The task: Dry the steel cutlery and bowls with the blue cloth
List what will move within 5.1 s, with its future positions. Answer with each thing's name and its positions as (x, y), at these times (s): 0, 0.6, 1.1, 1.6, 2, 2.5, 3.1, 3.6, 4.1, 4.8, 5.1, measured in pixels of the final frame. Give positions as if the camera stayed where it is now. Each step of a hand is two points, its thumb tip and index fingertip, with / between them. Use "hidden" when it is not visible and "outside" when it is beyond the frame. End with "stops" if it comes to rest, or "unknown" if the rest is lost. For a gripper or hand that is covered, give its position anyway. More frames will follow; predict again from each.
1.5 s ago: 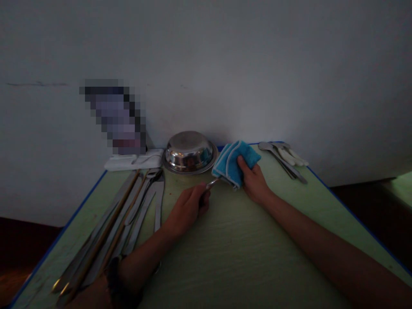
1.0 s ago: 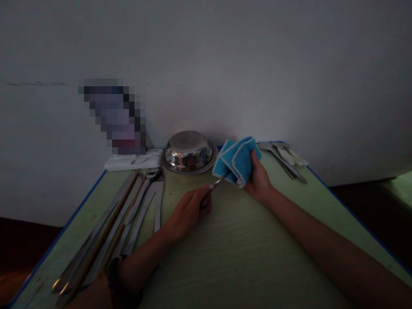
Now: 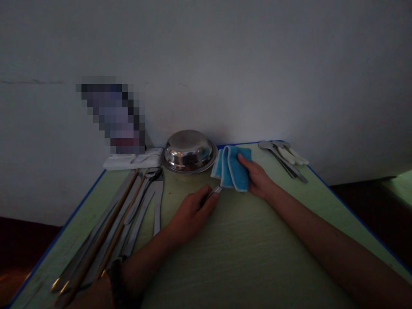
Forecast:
blue cloth: (233, 167) (236, 160) (235, 161) (235, 161) (235, 161) (235, 161) (237, 158) (237, 158) (233, 158) stops
steel spoon: (220, 188) (229, 181) (227, 182) (227, 182) (228, 182) (227, 182) (228, 177) (229, 177) (224, 179) stops
left hand: (218, 194)/(212, 209) (217, 192)/(214, 209) (210, 197)/(215, 207) (212, 204)/(216, 215) (211, 204)/(216, 213) (220, 196)/(217, 212) (215, 191)/(215, 208) (215, 190)/(221, 198) (218, 195)/(217, 187) (216, 190)/(218, 188) (217, 193)/(218, 189)
right hand: (238, 156)/(231, 157) (253, 148)/(236, 149) (241, 154)/(234, 152) (238, 157)/(232, 153) (239, 156)/(232, 153) (238, 156)/(231, 153) (250, 150)/(238, 150) (249, 149)/(234, 147) (249, 150)/(232, 148) stops

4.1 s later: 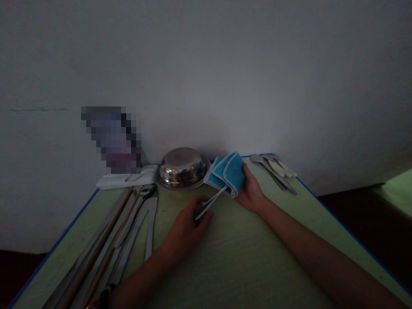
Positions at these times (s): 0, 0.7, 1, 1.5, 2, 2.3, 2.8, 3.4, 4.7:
steel spoon: (217, 195) (216, 194) (217, 196) (218, 198) (213, 197) (212, 195) (212, 202) (216, 194) (218, 200)
left hand: (211, 212)/(211, 203) (209, 207)/(212, 204) (210, 210)/(212, 205) (209, 214)/(214, 207) (212, 208)/(217, 213) (206, 205)/(216, 218) (211, 210)/(216, 218) (204, 205)/(212, 216) (213, 217)/(205, 235)
right hand: (241, 165)/(225, 164) (241, 165)/(225, 164) (240, 166)/(224, 165) (240, 166)/(224, 165) (240, 166)/(226, 166) (237, 170)/(228, 166) (223, 185)/(220, 175) (232, 168)/(227, 168) (227, 173)/(223, 171)

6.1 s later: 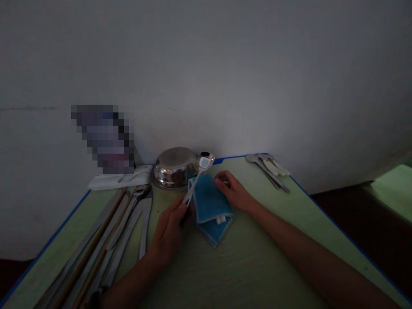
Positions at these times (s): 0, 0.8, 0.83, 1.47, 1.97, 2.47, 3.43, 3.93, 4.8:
blue cloth: (211, 208) (214, 211) (214, 211) (214, 211) (215, 211) (210, 212) (224, 210) (228, 187) (218, 195)
steel spoon: (196, 181) (251, 179) (251, 179) (250, 172) stops
steel spoon: (126, 215) (126, 215) (126, 215) (126, 215) (126, 215) (126, 215) (118, 207) (197, 204) (196, 203)
left hand: (189, 203)/(191, 216) (205, 206)/(204, 222) (205, 205)/(205, 223) (206, 207)/(204, 224) (206, 207)/(205, 224) (185, 198)/(184, 202) (134, 205)/(126, 216) (195, 209)/(200, 213) (198, 206)/(201, 209)
right hand: (214, 185)/(213, 181) (243, 168)/(246, 178) (245, 171)/(248, 180) (248, 172)/(249, 172) (254, 171)/(252, 173) (215, 187)/(216, 188) (223, 188)/(227, 191) (240, 175)/(231, 173) (232, 178)/(228, 180)

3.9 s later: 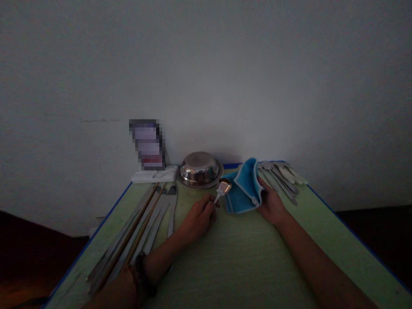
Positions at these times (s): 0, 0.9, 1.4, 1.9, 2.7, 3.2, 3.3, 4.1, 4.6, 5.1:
blue cloth: (243, 188) (234, 194) (238, 189) (238, 186) (224, 189) (234, 187) (234, 188) (232, 194) (237, 186) (238, 186)
steel spoon: (216, 199) (216, 199) (217, 200) (216, 201) (223, 205) (227, 208) (227, 205) (224, 210) (234, 204) (234, 202)
left hand: (215, 203)/(218, 207) (217, 201)/(219, 205) (217, 201)/(219, 208) (215, 203)/(219, 209) (224, 207)/(221, 220) (225, 210)/(224, 223) (226, 210)/(222, 223) (228, 215)/(225, 224) (227, 214)/(223, 228) (229, 214)/(227, 226)
right hand: (256, 178)/(247, 176) (248, 180)/(244, 181) (250, 177)/(242, 177) (247, 175)/(237, 176) (233, 189)/(232, 182) (240, 185)/(236, 183) (239, 187)/(237, 180) (235, 189)/(235, 182) (249, 179)/(243, 179) (245, 180)/(241, 180)

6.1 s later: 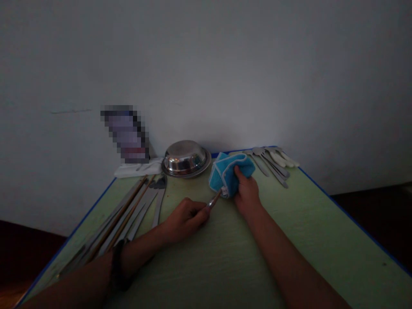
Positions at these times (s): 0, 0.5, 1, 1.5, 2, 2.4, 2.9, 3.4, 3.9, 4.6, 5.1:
blue cloth: (230, 172) (222, 176) (226, 176) (227, 177) (227, 175) (227, 176) (226, 176) (227, 176) (232, 173) (229, 173) (227, 177)
steel spoon: (218, 196) (212, 194) (216, 192) (217, 190) (215, 190) (215, 191) (213, 195) (215, 190) (223, 194) (217, 184) (216, 191)
left hand: (211, 208)/(201, 227) (211, 198)/(205, 214) (211, 199)/(204, 217) (213, 202)/(208, 216) (209, 198)/(213, 189) (211, 201)/(217, 191) (211, 202)/(218, 195) (211, 199)/(210, 194) (212, 206)/(211, 218) (205, 193)/(207, 203) (212, 203)/(206, 218)
right hand: (235, 165)/(235, 166) (223, 170)/(226, 167) (234, 166)/(231, 172) (234, 166)/(231, 171) (234, 166)/(230, 172) (233, 166)/(231, 171) (233, 166)/(230, 171) (232, 166)/(231, 169) (242, 165)/(239, 166) (236, 165)/(234, 165) (237, 164)/(233, 180)

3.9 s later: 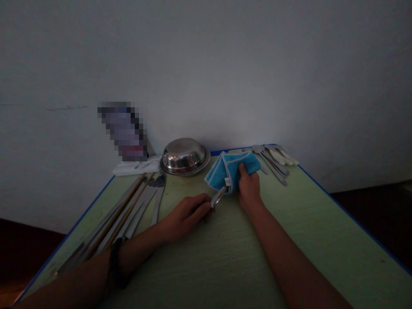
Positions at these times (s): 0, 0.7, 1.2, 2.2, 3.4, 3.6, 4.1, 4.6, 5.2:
blue cloth: (231, 171) (229, 170) (226, 174) (219, 174) (223, 171) (224, 173) (217, 176) (223, 175) (221, 174)
steel spoon: (222, 191) (216, 182) (215, 189) (208, 192) (210, 191) (209, 191) (205, 194) (209, 196) (208, 198)
left hand: (211, 203)/(209, 215) (204, 191)/(206, 200) (211, 200)/(205, 216) (209, 199)/(202, 214) (210, 199)/(203, 213) (208, 196)/(203, 212) (210, 199)/(205, 213) (212, 202)/(205, 216) (212, 204)/(205, 218)
right hand: (241, 163)/(238, 164) (235, 163)/(233, 163) (236, 161)/(232, 177) (227, 167)/(230, 161) (239, 165)/(233, 160) (242, 162)/(234, 161) (229, 163)/(224, 164) (230, 167)/(231, 162) (227, 165)/(225, 165)

